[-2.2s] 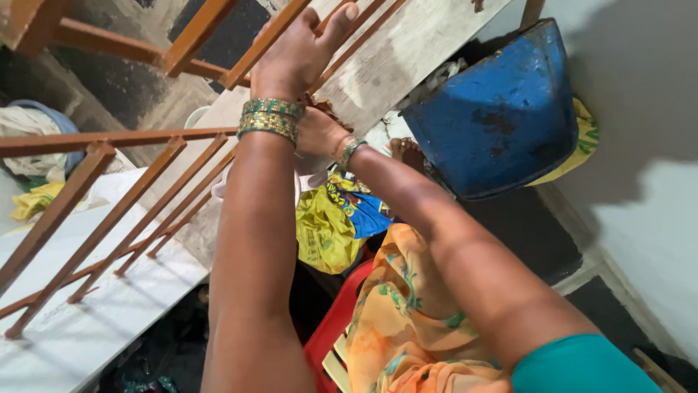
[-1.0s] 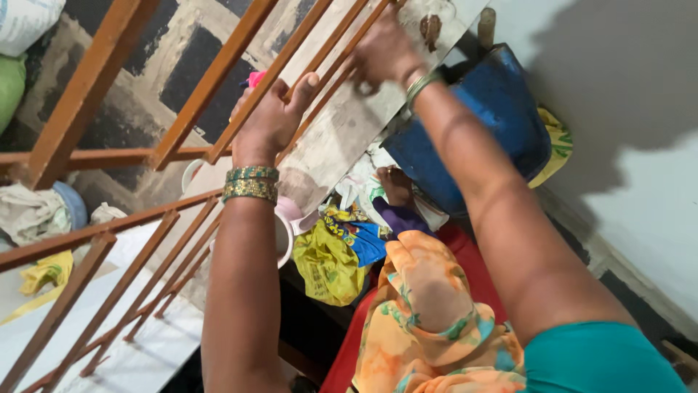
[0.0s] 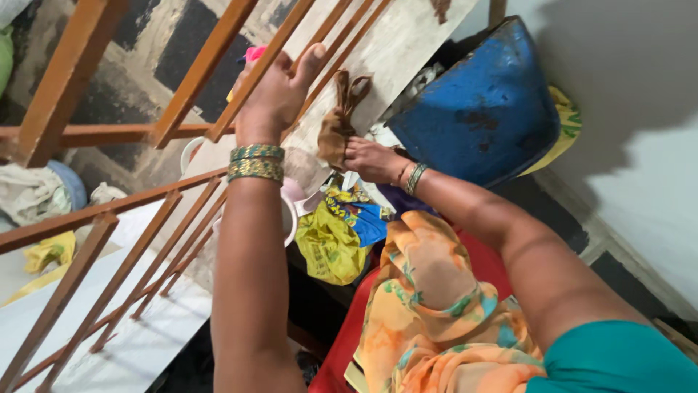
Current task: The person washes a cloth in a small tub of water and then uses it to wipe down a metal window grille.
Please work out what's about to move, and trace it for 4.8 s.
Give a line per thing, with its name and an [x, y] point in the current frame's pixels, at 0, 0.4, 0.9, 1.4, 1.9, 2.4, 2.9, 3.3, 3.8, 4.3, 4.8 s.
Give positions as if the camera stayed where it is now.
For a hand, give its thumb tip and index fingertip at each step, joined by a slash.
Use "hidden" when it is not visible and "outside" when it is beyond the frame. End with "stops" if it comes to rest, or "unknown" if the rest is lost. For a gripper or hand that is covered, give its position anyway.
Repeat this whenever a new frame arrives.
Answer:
brown cloth: [338, 126] [360, 72] [376, 126] [335, 113] [317, 130] [420, 57] [362, 77] outside outside [391, 27] [397, 23]
left hand: [322, 51]/[290, 74] [326, 54]/[296, 61] [320, 54]/[290, 86] [315, 56]/[286, 81] [306, 58]/[286, 73] [314, 54]/[284, 82] [321, 55]/[289, 74] [323, 55]/[292, 82] [325, 56]/[294, 87] [322, 66]/[291, 95] [324, 70]/[294, 96]
right hand: [347, 155]/[325, 151] [295, 90]/[285, 77] [397, 127]/[390, 123] [352, 99]/[348, 84] [322, 162]/[304, 143] [416, 93]/[406, 75] [366, 87]/[363, 73] [452, 8]/outside outside [400, 10]/[409, 0] outside

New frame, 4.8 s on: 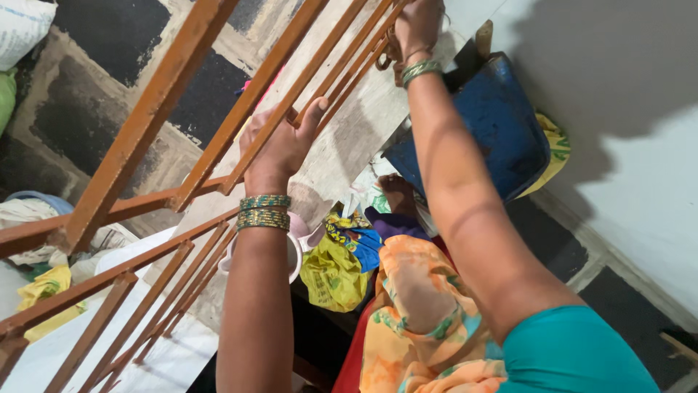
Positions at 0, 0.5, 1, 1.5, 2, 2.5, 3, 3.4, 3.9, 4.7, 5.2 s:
brown cloth: [393, 49] [427, 13] [450, 17] [390, 44] [314, 146] [410, 61] [385, 61] [410, 19] outside [445, 89] [441, 45]
left hand: [327, 102]/[298, 126] [325, 105]/[295, 133] [329, 103]/[299, 129] [327, 100]/[297, 126] [326, 96]/[295, 122] [327, 95]/[297, 123] [329, 94]/[298, 116] [335, 96]/[302, 119] [336, 96]/[303, 118] [339, 94]/[306, 119] [338, 101]/[306, 125]
right hand: outside [408, 41]/[408, 9] [406, 24]/[412, 17] [372, 62]/[387, 29] [318, 167]/[300, 148] [415, 30]/[412, 10] [346, 80]/[360, 45] [379, 29]/outside [390, 8]/outside [455, 75]/[463, 56] [426, 41]/[451, 10]

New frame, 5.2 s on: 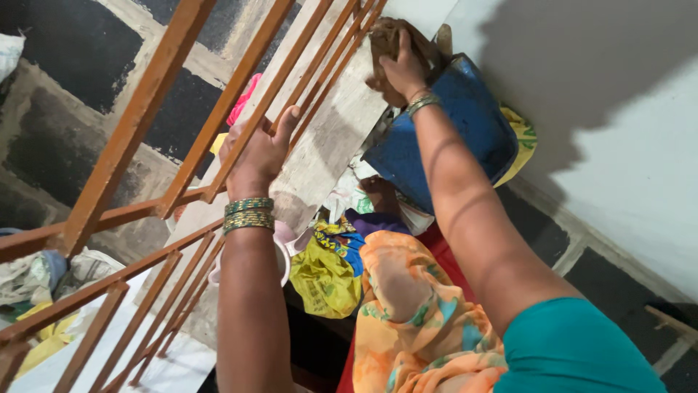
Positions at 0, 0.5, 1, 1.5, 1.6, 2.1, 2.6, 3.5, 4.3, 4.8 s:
brown cloth: [399, 55] [401, 73] [333, 131] [314, 115] [313, 96] [308, 128] [209, 166] [247, 229] [320, 330] [267, 311]
pale pink plastic mug: [279, 260] [279, 260] [279, 260] [279, 260] [279, 260] [256, 249] [303, 346] [341, 330] [349, 347] [364, 366]
left hand: [298, 111]/[272, 137] [294, 113]/[270, 141] [267, 85]/[246, 104] [250, 252]/[236, 250] [246, 266]/[225, 276] [291, 255]/[287, 244] [334, 355]/[328, 343] [368, 341]/[364, 332] [374, 346]/[368, 331] [383, 357]/[379, 343]
right hand: [385, 52]/[405, 22] [381, 92]/[396, 62] [314, 164]/[309, 134] [310, 108]/[309, 93] [312, 99]/[309, 80] [318, 156]/[295, 148] [226, 207]/[219, 192] [282, 227]/[263, 240] [292, 318]/[284, 312] [265, 291]/[246, 285]

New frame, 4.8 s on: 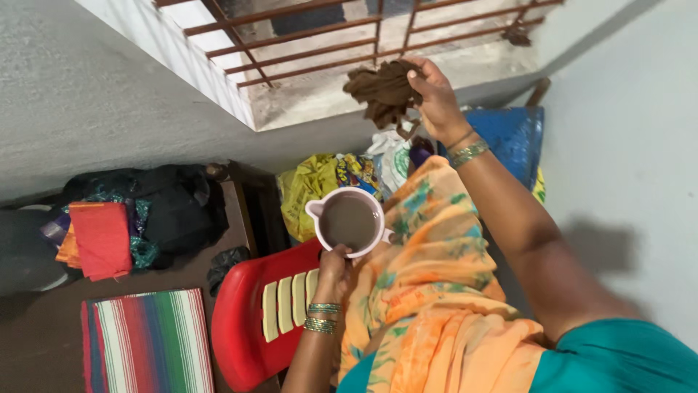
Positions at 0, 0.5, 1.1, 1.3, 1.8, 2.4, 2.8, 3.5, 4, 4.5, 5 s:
brown cloth: [385, 93] [339, 62] [364, 58] [373, 60] [332, 53] [372, 60] [314, 34] [360, 37] [392, 91] [441, 50] [366, 37]
pale pink plastic mug: [349, 222] [367, 193] [359, 183] [369, 190] [360, 194] [366, 192] [359, 196] [362, 195] [353, 199] [351, 113] [359, 83]
left hand: [347, 246]/[351, 238] [368, 224]/[369, 215] [356, 216]/[356, 207] [365, 219]/[367, 215] [359, 223]/[357, 210] [364, 220]/[366, 212] [360, 225]/[358, 209] [360, 224]/[362, 220] [350, 223]/[354, 225] [349, 142]/[351, 141] [361, 111]/[363, 105]
right hand: [410, 73]/[403, 62] [342, 85]/[321, 74] [377, 81]/[352, 74] [381, 84]/[367, 78] [359, 74]/[328, 62] [394, 77]/[376, 62] [338, 40]/[319, 25] [390, 66]/[368, 49] [408, 69]/[408, 60] [471, 18]/[461, 11] [376, 42]/[374, 46]

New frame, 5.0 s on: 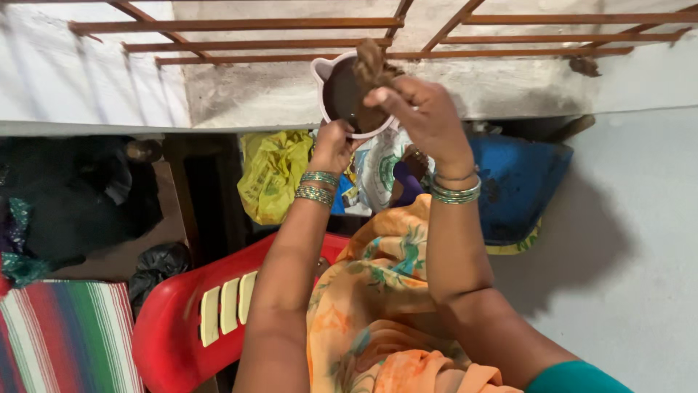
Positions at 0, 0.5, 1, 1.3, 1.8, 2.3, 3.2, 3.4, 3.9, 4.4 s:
brown cloth: [373, 69] [358, 91] [360, 83] [370, 91] [360, 94] [381, 94] [380, 89] [395, 87] [353, 100] [382, 85]
left hand: [350, 126]/[354, 113] [337, 126]/[301, 101] [369, 101]/[369, 105] [352, 105]/[361, 97] [371, 120]/[370, 115] [381, 93]/[381, 81] [367, 103]/[379, 60] [390, 105]/[403, 50] [359, 129]/[363, 113] [374, 115]/[372, 56]
right hand: [387, 86]/[382, 80] [393, 85]/[407, 96] [382, 81]/[389, 79] [395, 70]/[396, 68] [395, 67]/[396, 60] [395, 68]/[396, 60] [389, 73]/[386, 66] [405, 72]/[388, 65] [392, 67]/[385, 61] [397, 57]/[387, 54]

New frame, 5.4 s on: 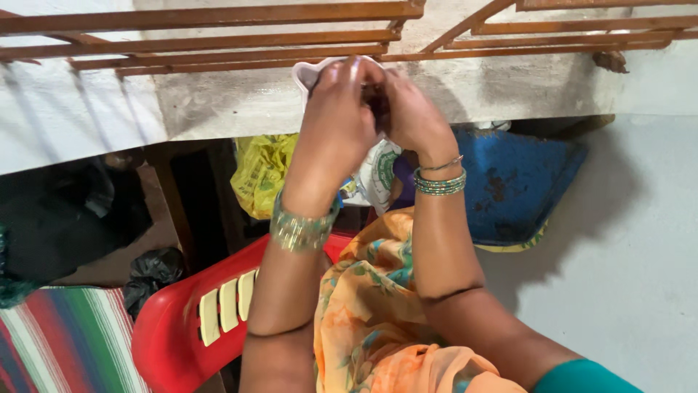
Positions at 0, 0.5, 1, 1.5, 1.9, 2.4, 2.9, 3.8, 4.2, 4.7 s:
brown cloth: [374, 98] [360, 105] [354, 97] [363, 104] [344, 97] [357, 95] [343, 94] [348, 82] [354, 97] [355, 108]
left hand: [358, 107]/[368, 77] [347, 130]/[351, 98] [349, 114]/[347, 91] [347, 116]/[348, 88] [335, 118]/[324, 80] [355, 123]/[337, 74] [331, 100]/[324, 67] [357, 79]/[342, 68] [328, 57]/[344, 69] [370, 62]/[385, 72]
right hand: [379, 93]/[363, 73] [375, 84]/[361, 74] [371, 108]/[364, 72] [374, 116]/[362, 82] [375, 87]/[361, 74] [366, 110]/[357, 59] [357, 113]/[353, 69] [336, 122]/[348, 82] [348, 130]/[346, 99] [333, 140]/[330, 103]

